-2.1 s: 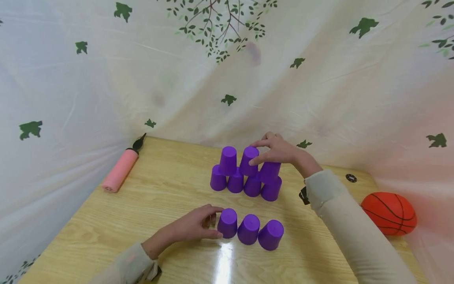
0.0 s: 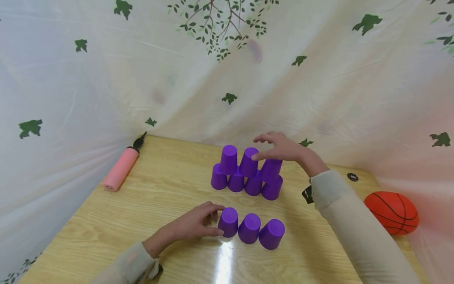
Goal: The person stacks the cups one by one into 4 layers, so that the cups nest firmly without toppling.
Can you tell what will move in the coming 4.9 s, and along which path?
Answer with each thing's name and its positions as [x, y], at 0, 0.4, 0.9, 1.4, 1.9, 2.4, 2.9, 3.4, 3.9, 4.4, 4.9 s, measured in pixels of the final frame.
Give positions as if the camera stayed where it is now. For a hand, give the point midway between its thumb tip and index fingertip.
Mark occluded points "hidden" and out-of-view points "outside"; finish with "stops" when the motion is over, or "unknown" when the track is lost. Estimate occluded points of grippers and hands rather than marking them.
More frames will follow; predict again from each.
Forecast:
purple plastic cup: [228, 222] [228, 222] [228, 222] [228, 222] [229, 222] [220, 205] [212, 177] [220, 153] [232, 139] [238, 138] [239, 138]
left hand: [226, 221] [228, 221] [228, 221] [230, 220] [232, 221] [222, 205] [214, 178] [222, 154] [233, 140] [239, 139] [241, 137]
right hand: [254, 150] [275, 150] [305, 188] [295, 227] [284, 232] [277, 233] [274, 233] stops

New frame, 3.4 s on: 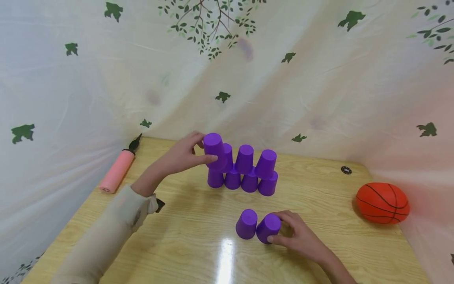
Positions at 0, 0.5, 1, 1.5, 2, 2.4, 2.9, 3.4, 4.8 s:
purple plastic cup: [214, 151] [226, 137] [231, 136] stops
purple plastic cup: [269, 229] [269, 229] [269, 230] [269, 231] [269, 231] [269, 230] [268, 231] [268, 231] [292, 192]
left hand: [216, 152] [227, 138] [233, 136] [234, 135] [236, 136] [236, 136] [237, 137] [234, 133] [225, 217]
right hand: [268, 227] [268, 227] [269, 229] [269, 229] [269, 229] [269, 229] [268, 229] [268, 229] [291, 191]

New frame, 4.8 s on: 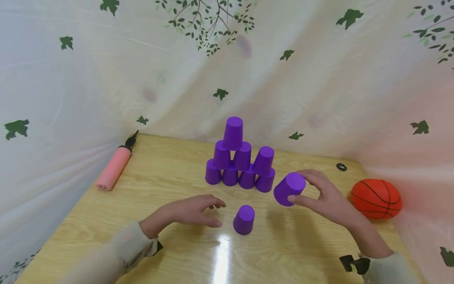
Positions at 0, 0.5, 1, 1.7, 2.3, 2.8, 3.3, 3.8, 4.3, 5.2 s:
purple plastic cup: [289, 189] [286, 157] [274, 140] [264, 135] [259, 136] stops
left hand: [223, 214] [237, 215] [242, 216] [246, 218] stops
right hand: [289, 188] [286, 156] [274, 139] [264, 132] [259, 133] [259, 133] [258, 133] [259, 133] [260, 133] [264, 136]

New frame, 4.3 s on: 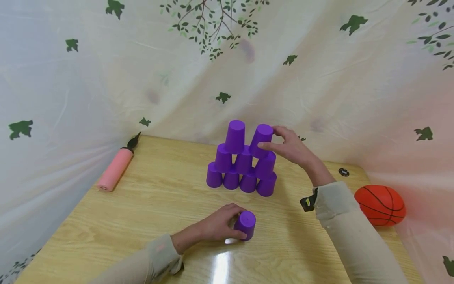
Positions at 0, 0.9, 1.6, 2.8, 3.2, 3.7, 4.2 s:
purple plastic cup: [245, 226] [241, 225] [226, 200] [242, 113] [247, 108] [252, 110] [254, 111]
left hand: [249, 226] [245, 224] [231, 199] [244, 113] [250, 109] [256, 110] [257, 110]
right hand: [263, 137] [266, 140] [292, 163] [313, 216] [315, 218] stops

